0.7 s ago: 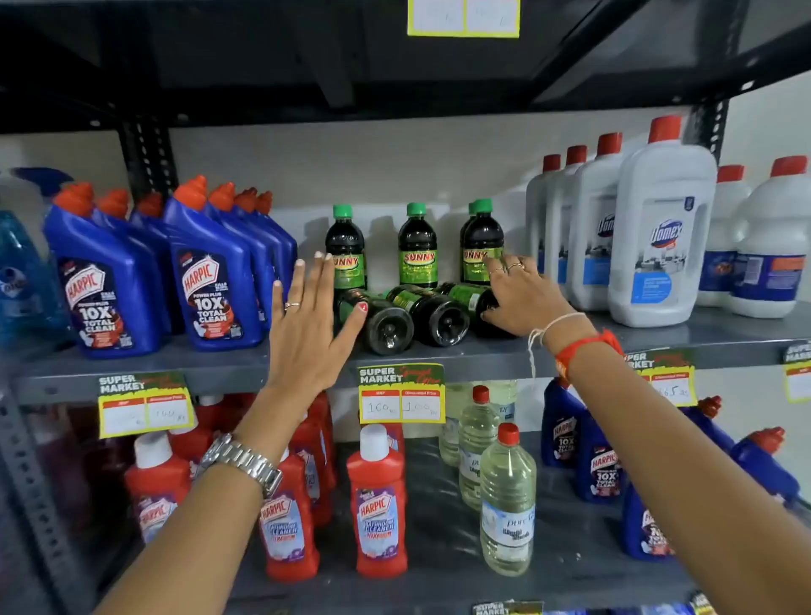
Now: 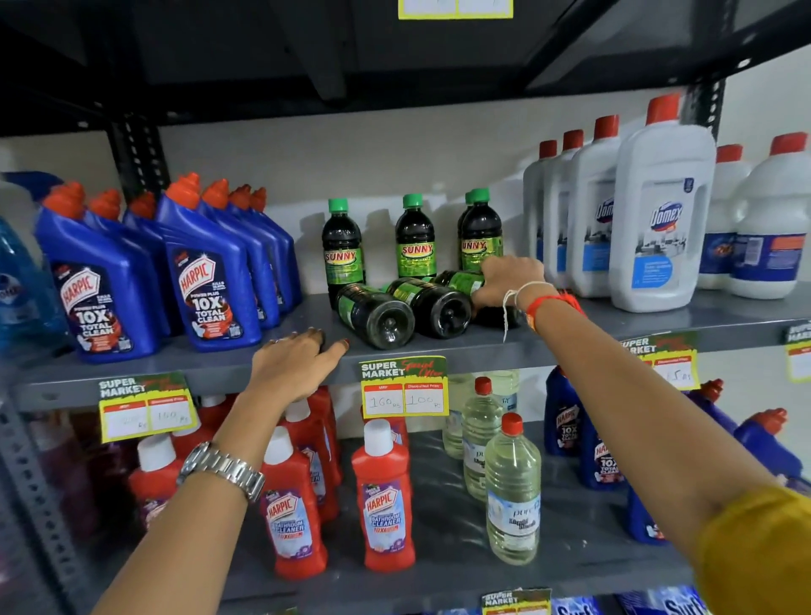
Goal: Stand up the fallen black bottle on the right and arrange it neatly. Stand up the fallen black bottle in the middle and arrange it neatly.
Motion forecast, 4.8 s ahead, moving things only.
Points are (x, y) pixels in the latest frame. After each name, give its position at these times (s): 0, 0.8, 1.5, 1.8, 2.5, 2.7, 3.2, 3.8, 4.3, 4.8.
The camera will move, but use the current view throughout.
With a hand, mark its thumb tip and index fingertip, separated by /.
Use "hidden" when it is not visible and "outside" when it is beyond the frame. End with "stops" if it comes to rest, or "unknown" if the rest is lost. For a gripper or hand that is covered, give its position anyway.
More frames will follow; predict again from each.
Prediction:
black Sunny bottle with green cap: (476, 295) (508, 256) stops
black Sunny bottle with green cap: (431, 306) (431, 306) (431, 306) (431, 306) (431, 306) (432, 305) (414, 266) stops
right hand: (476, 294)/(489, 283) (486, 280)/(521, 257) (494, 287)/(523, 268) (478, 293)/(532, 257) (408, 271)/(419, 240) (392, 293)/(414, 294) (390, 253)/(422, 245) (400, 256)/(438, 232) (396, 259)/(454, 207) (397, 283)/(455, 223)

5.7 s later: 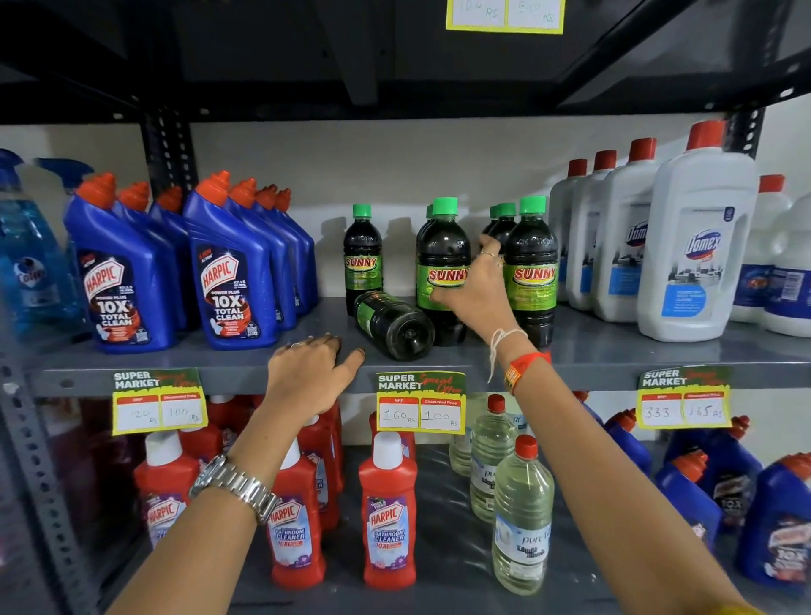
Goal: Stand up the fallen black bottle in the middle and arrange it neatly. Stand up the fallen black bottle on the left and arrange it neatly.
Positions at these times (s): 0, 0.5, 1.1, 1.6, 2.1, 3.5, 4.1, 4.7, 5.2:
black Sunny bottle with green cap: (394, 325) (391, 330) (364, 260) (356, 274) stops
left hand: (361, 346)/(338, 354) (350, 358)/(323, 355) (351, 356)/(327, 345) (351, 358)/(324, 356) (352, 356)/(326, 351) (364, 323)/(323, 286) (375, 326)/(352, 306) (368, 327)/(324, 294) (347, 358)/(317, 352)
right hand: (427, 298)/(476, 244) (354, 329)/(368, 303) (340, 253)/(371, 213) (330, 280)/(371, 230) (336, 292)/(381, 253) (428, 319)/(473, 272) (419, 326)/(464, 292) (450, 305)/(487, 276) (507, 326)/(565, 291)

